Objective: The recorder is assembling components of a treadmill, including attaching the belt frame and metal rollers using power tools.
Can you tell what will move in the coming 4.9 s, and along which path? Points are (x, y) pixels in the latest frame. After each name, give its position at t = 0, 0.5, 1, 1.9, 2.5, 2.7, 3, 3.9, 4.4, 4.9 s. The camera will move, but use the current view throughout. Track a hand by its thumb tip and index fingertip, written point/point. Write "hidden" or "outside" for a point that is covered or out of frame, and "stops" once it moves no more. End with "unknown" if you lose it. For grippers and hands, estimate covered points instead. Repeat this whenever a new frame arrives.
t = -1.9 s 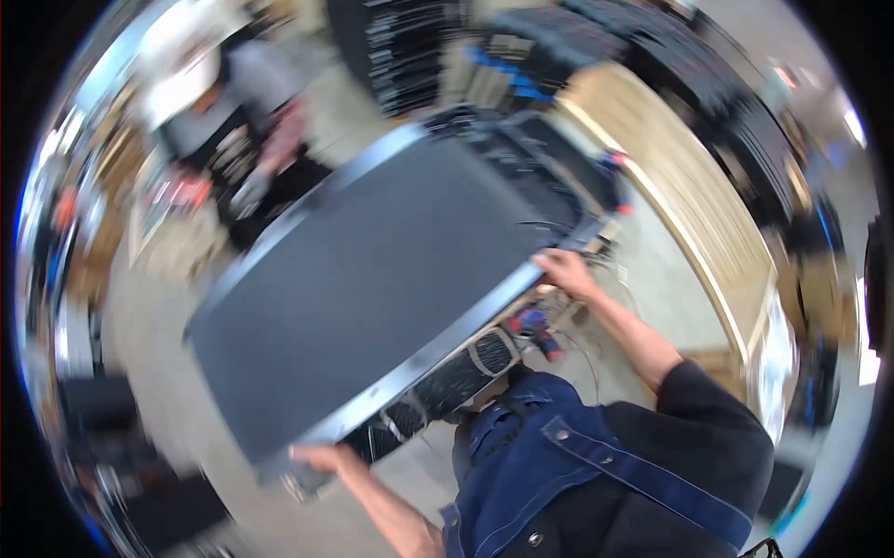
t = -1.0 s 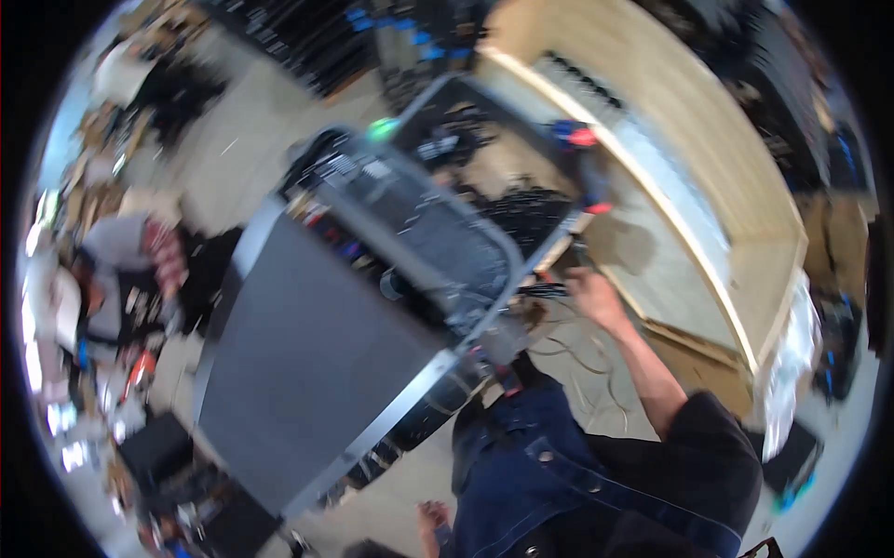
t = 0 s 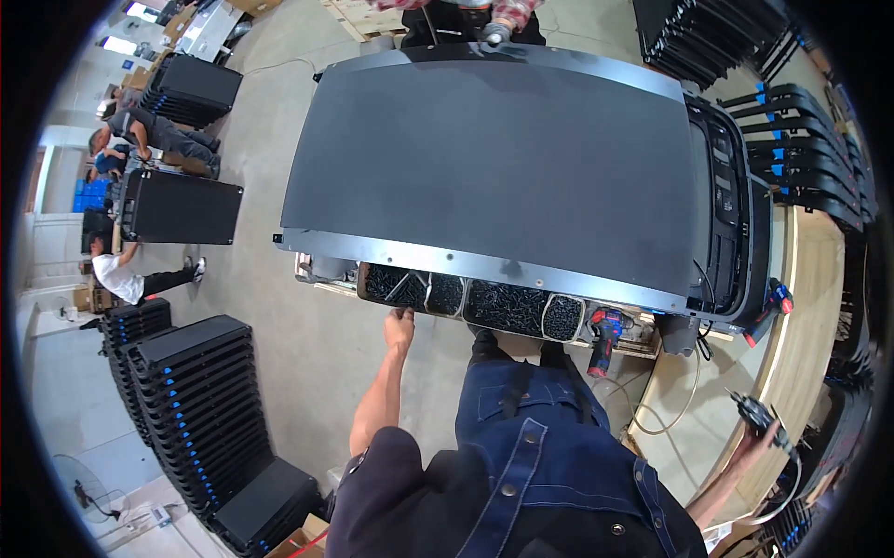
treadmill deck with dark belt: (510, 167) (510, 167) (510, 167) (510, 167) (510, 167) (510, 167) (510, 167) (510, 167) (510, 167) (534, 166)
black pneumatic driver with hose: (757, 416) (702, 465) (602, 348) (600, 313) (485, 250) (459, 240) (448, 257) (486, 211) (478, 211) (484, 259)
left hand: (414, 307)/(413, 313) (416, 291)/(415, 291) (476, 323)/(487, 315) (512, 325)/(511, 318) (439, 255)/(458, 263) (439, 239)/(443, 236) (445, 236)/(445, 231) (438, 228)/(439, 223) (432, 228)/(440, 228) (426, 230)/(431, 236)
right hand: (774, 428)/(770, 417) (734, 472)/(739, 445) (624, 335)/(641, 300) (619, 291)/(625, 271) (431, 262)/(427, 237) (411, 268)/(400, 245) (408, 275)/(393, 248) (432, 256)/(422, 223) (427, 273)/(430, 192) (675, 334)/(703, 302)

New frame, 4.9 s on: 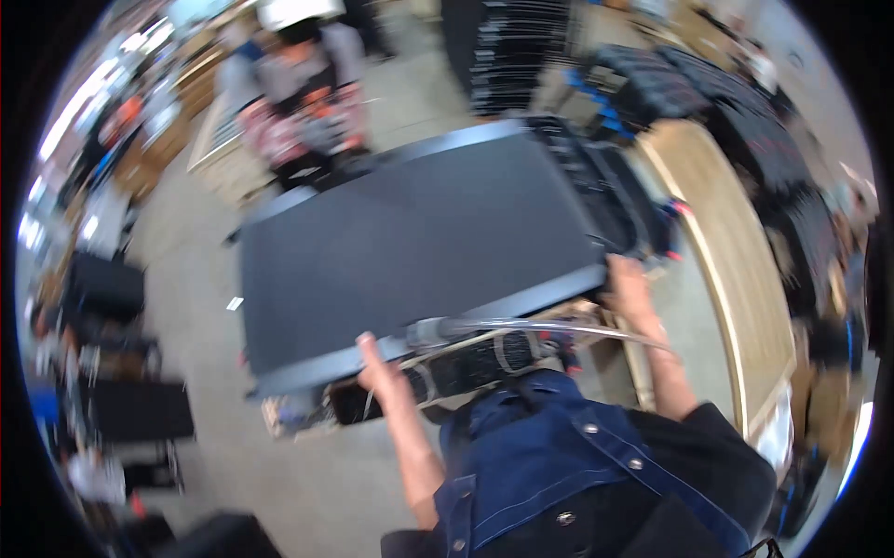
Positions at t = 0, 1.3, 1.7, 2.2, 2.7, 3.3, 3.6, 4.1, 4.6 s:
treadmill deck with dark belt: (426, 244) (400, 245) stops
black pneumatic driver with hose: (426, 333) (430, 297) (416, 307) (425, 298) (387, 279) (423, 310) (423, 291) (415, 312) (406, 316)
left hand: (367, 332)/(374, 337) (378, 327)/(370, 325) (380, 329)/(372, 328) (379, 326)/(373, 326) (374, 327)/(371, 324) (376, 332)/(370, 327) (337, 349)/(348, 344) (330, 345)/(338, 342) (337, 353)/(354, 347)
right hand: (610, 293)/(613, 254) (404, 339)/(380, 300) (380, 350)/(367, 327) (386, 334)/(381, 312) (366, 326)/(351, 306) (394, 332)/(388, 304) (398, 317)/(390, 287) (392, 329)/(385, 302) (395, 331)/(385, 297)

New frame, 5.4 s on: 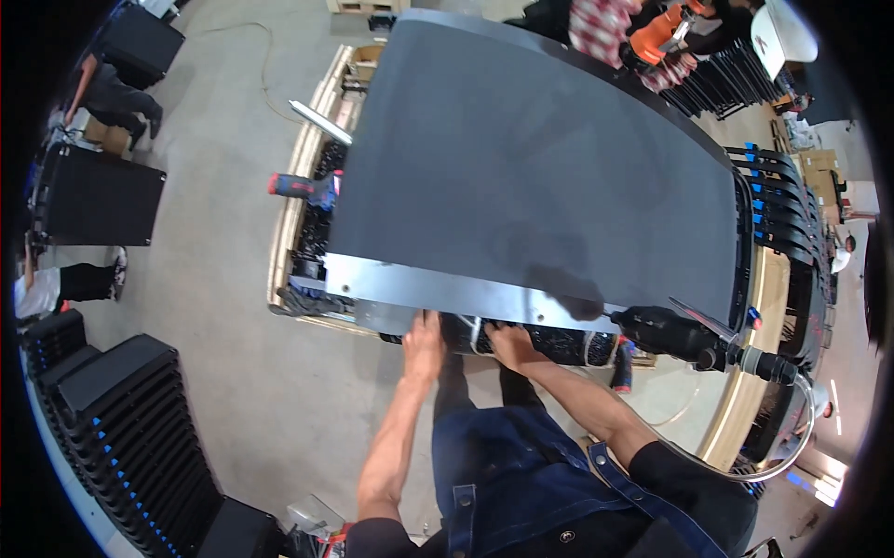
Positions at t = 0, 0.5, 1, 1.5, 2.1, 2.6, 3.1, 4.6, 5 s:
black pneumatic driver with hose: (677, 338) (677, 338) (677, 338) (677, 338) (684, 327) (684, 329) (681, 321) (705, 329) (684, 411)
small silver wrench: (454, 387) (466, 422) (581, 461) (625, 423) (559, 400) (570, 354) (570, 351) hidden (442, 332)
left hand: (433, 329)/(431, 307) (474, 366)/(481, 367) (576, 395)/(565, 381) (592, 410)/(597, 398) (537, 341)/(543, 345) (572, 285)/(579, 288) (576, 299)/(569, 288) (492, 325)/(491, 311) (545, 278)/(557, 283)
right hand: (495, 341)/(492, 329) (503, 334)/(500, 333) (600, 386)/(585, 380) (623, 402)/(608, 398) (653, 353)/(664, 284) (630, 352)/(648, 294) (637, 340)/(655, 301) (670, 329)/(702, 299) (665, 412)/(683, 402)

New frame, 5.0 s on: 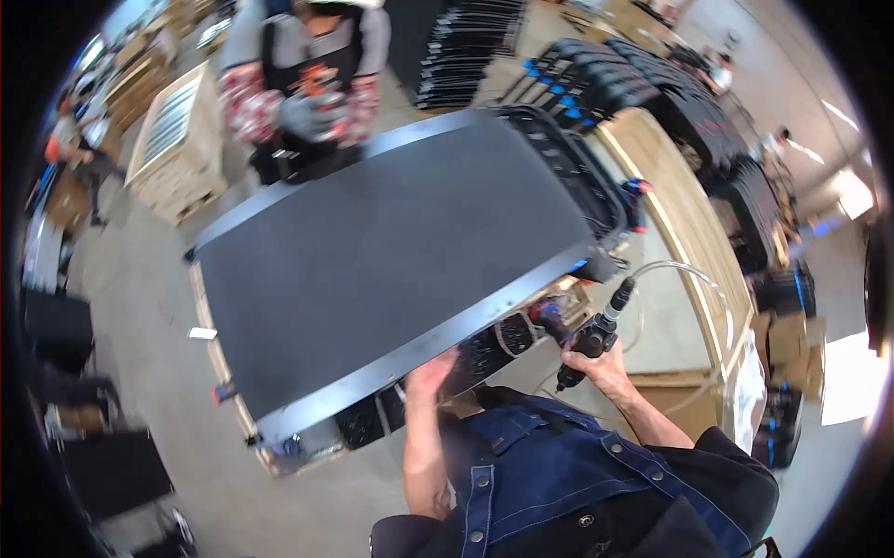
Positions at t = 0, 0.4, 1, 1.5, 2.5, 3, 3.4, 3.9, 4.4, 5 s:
black pneumatic driver with hose: (592, 339) (672, 324) (612, 266) (619, 259) (619, 259) (619, 259) (619, 259) (619, 259) hidden hidden
orange pneumatic screwdriver: hidden hidden hidden hidden (651, 318) (687, 323) (665, 331) (642, 310) (663, 261) (635, 222)
left hand: (423, 330)/(436, 325) (407, 363)/(415, 356) (460, 461)/(463, 462) (495, 419)/(492, 426) (466, 383)/(460, 374) (457, 366)/(458, 369) (470, 372)/(473, 365) (545, 357)/(549, 353) (583, 308)/(581, 306) (572, 265)/(583, 267)
right hand: (570, 356)/(584, 334) (662, 315)/(668, 316) (610, 272)/(616, 265) (599, 307)/(597, 300) (658, 313)/(652, 313) (708, 304)/(689, 306) (682, 311)/(669, 301) (645, 298)/(635, 281) (661, 251)/(653, 236) (617, 230)/(617, 209)

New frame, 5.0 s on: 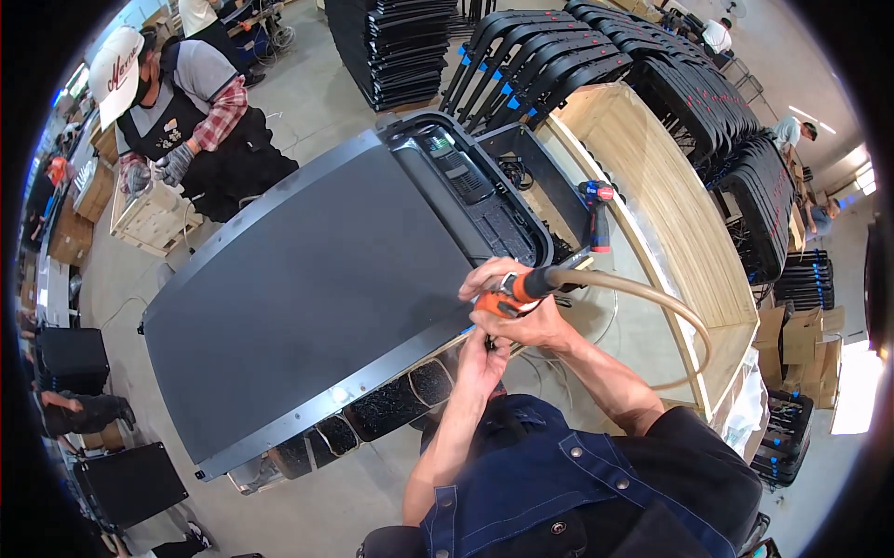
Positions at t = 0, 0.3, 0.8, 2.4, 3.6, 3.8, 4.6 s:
orange pneumatic screwdriver: (508, 296) (504, 283) (500, 287) (361, 401) (337, 398) (340, 416) (239, 460)
left hand: (476, 316)/(490, 319) (469, 354)/(483, 347) (454, 364)/(463, 359) (373, 383)/(395, 391) (333, 439)/(344, 427) (329, 448)/(336, 436) (281, 429)/(292, 436)
right hand: (476, 312)/(475, 281) (471, 309)/(469, 281) (469, 314)/(463, 286) (340, 408)/(335, 381) (322, 409)/(310, 372) (330, 416)/(319, 382) (237, 467)/(221, 451)

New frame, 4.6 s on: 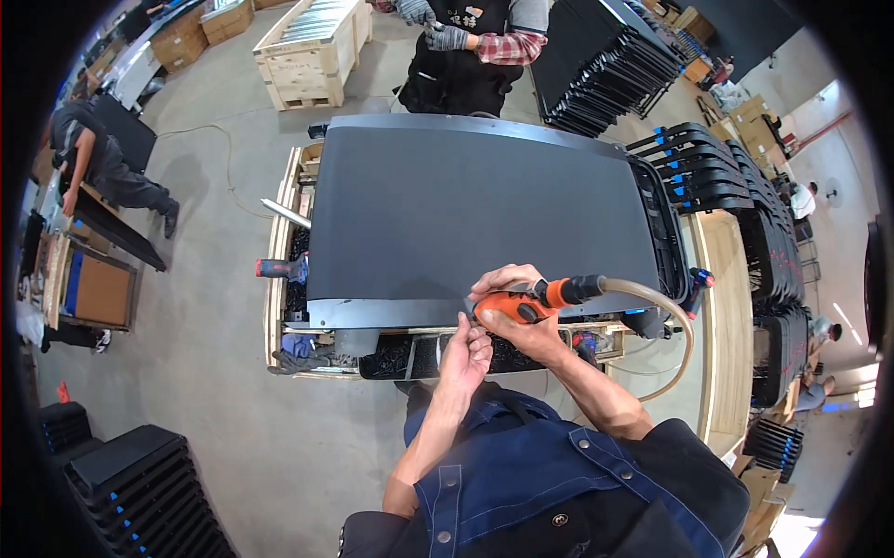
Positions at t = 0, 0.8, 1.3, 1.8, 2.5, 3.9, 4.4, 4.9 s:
orange pneumatic screwdriver: (517, 306) (487, 287) (508, 300) (437, 294) (313, 308) (650, 377) (636, 355) (666, 335)
left hand: (457, 314)/(470, 326) (430, 357)/(441, 352) (417, 371)/(424, 362) (360, 341)/(373, 336) (349, 346)/(361, 359) (472, 352)/(469, 358) (471, 378)/(469, 381) (644, 373)/(635, 374)
right hand: (485, 315)/(494, 287) (447, 317)/(440, 288) (504, 299)/(501, 266) (411, 301)/(415, 264) (277, 336)/(264, 316) (637, 375)/(644, 378) (618, 337)/(619, 336) (657, 393)/(650, 387)

